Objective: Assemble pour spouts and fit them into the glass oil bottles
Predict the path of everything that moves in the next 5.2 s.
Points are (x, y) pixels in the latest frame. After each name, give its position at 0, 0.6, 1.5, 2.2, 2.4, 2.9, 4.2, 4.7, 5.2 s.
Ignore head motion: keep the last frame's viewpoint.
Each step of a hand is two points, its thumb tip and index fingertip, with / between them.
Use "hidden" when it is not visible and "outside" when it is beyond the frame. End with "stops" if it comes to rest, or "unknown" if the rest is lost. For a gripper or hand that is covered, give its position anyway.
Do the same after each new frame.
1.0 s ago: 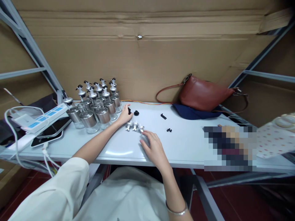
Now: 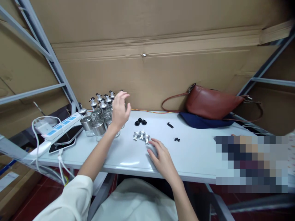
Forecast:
glass oil bottle with steel sleeve: hidden (114, 126) (108, 120) (113, 130) (114, 128) (114, 125) stops
glass oil bottle with steel sleeve and pour spout: hidden hidden hidden hidden hidden hidden (97, 114) (92, 89) (94, 107)
silver spout body: hidden (116, 103) (89, 96) (110, 115) (110, 113) (110, 110) stops
left hand: (128, 105)/(129, 97) (118, 107)/(115, 98) (96, 107)/(80, 90) (109, 120)/(110, 110) (111, 117)/(114, 112) (110, 116)/(112, 111) (104, 105)/(100, 99) (72, 65)/(70, 66) unknown
right hand: (150, 149)/(148, 143) (150, 150)/(148, 143) (151, 149)/(148, 143) (150, 149)/(148, 145) (150, 149)/(147, 145) (150, 149)/(147, 146) (149, 150)/(147, 147) (150, 150)/(147, 147) (103, 175)/(105, 150)

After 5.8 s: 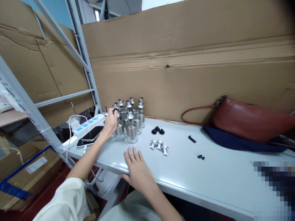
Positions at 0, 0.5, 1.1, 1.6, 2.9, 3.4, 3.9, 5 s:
glass oil bottle with steel sleeve: (131, 130) (131, 130) (134, 139) (129, 144) (181, 166) (182, 168) (181, 168) (145, 140)
silver spout body: (130, 115) (130, 115) (132, 122) (126, 127) (185, 143) (185, 144) (187, 146) (181, 155)
black spout lever: hidden hidden hidden hidden (191, 138) (191, 139) (195, 142) (185, 150)
left hand: (116, 111)/(116, 111) (125, 117)/(121, 110) (134, 125)/(132, 120) (127, 131)/(127, 125) (188, 149)/(191, 143) (185, 149)/(188, 145) (184, 152)/(186, 144) (144, 127)/(145, 122)
right hand: (121, 175)/(124, 152) (119, 175)/(124, 153) (130, 180)/(133, 159) (134, 178)/(135, 160) (187, 149)/(184, 138) (187, 148)/(179, 139) (188, 152)/(181, 139) (185, 154)/(178, 155)

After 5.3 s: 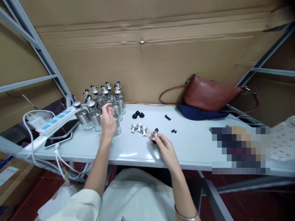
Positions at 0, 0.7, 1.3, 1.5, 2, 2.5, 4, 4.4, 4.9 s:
silver spout body: (154, 136) (156, 136) (156, 138) (154, 137) (153, 139) (154, 139) (153, 144) stops
black spout lever: (156, 131) (158, 131) (155, 132) (155, 131) (154, 134) (157, 134) (162, 138) (181, 125) (177, 122)
black round stopper: (154, 141) (156, 142) (156, 143) (154, 142) (152, 144) (149, 140) (150, 147) stops
left hand: (109, 107)/(111, 105) (126, 111)/(124, 103) (154, 139)/(157, 133) (153, 137)/(156, 134) (155, 139)/(153, 139) (156, 146)/(158, 137) (158, 151)/(153, 147) stops
right hand: (154, 136)/(151, 136) (158, 135)/(153, 138) (159, 135)/(156, 142) (156, 136)/(153, 139) (154, 137)/(155, 133) (156, 137)/(156, 130) (166, 138)/(166, 140) (185, 126)/(182, 126) (182, 124)/(179, 122)

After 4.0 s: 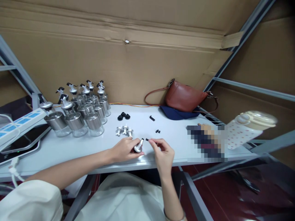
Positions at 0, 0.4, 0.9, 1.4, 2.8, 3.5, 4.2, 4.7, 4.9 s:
silver spout body: (139, 146) (139, 148) (138, 147) (139, 148) (139, 148) (142, 151) stops
black spout lever: (147, 140) (164, 126) (160, 123) (158, 120) (152, 118) stops
tiny black spout tip cap: (143, 139) (143, 141) (142, 140) (142, 139) (143, 141) (149, 141) (166, 133) (163, 132) (161, 133)
left hand: (144, 153)/(139, 149) (143, 155)/(138, 150) (143, 153)/(138, 149) (143, 153)/(138, 150) (143, 158)/(138, 152) (145, 160)/(140, 153) stops
right hand: (151, 139)/(151, 141) (167, 126)/(165, 126) (165, 124)/(162, 123) (159, 121)/(156, 121) (144, 137)/(143, 146) (150, 136)/(155, 147) (164, 134)/(168, 134) (163, 133)/(163, 134) (163, 134)/(161, 135)

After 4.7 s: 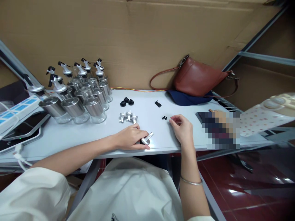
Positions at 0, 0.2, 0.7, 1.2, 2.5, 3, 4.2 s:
silver spout body: (147, 139) (147, 140) (147, 139) (147, 140) (147, 127) (146, 129) (146, 130)
tiny black spout tip cap: (171, 118) (168, 120) (167, 122) (166, 119) stops
black round stopper: (143, 141) (143, 142) (143, 142) (143, 142) (143, 127) (143, 129) (143, 129)
left hand: (150, 149)/(144, 141) (150, 149)/(145, 141) (150, 150)/(144, 142) (150, 150)/(143, 142) (147, 132)/(143, 127) (144, 130)/(143, 126) (140, 125)/(134, 131)
right hand: (170, 119)/(170, 120) (169, 121)/(168, 121) (173, 124)/(167, 124) (170, 124)/(163, 122) (149, 124)/(151, 137) (148, 127)/(150, 138) (148, 130)/(148, 136)

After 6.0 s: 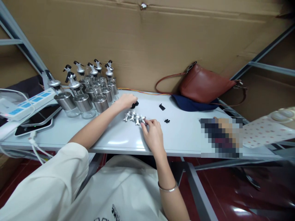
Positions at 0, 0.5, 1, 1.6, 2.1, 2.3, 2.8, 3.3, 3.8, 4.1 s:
glass oil bottle with steel sleeve and pour spout: (84, 104) (84, 104) (84, 104) (84, 104) (84, 104) (84, 104) (84, 104) (84, 105) (100, 123) (127, 133)
silver spout body: (126, 117) (126, 117) (126, 119) (126, 122) (129, 123) (129, 122) (129, 122) (129, 122) (129, 122) hidden
left hand: (131, 104)/(134, 104) (132, 117)/(136, 111) (134, 121)/(136, 114) (127, 122)/(129, 115) (133, 119)/(129, 115) (134, 116)/(131, 114) (75, 88)/(56, 75) (78, 90)/(71, 87) (96, 108)/(87, 106) (128, 121)/(124, 115)
right hand: (143, 123)/(143, 121) (142, 126)/(142, 121) (143, 126)/(143, 121) (143, 127)/(143, 121) (142, 126)/(143, 122) (149, 123)/(152, 121) (153, 122)/(155, 121) (155, 122)/(159, 119) stops

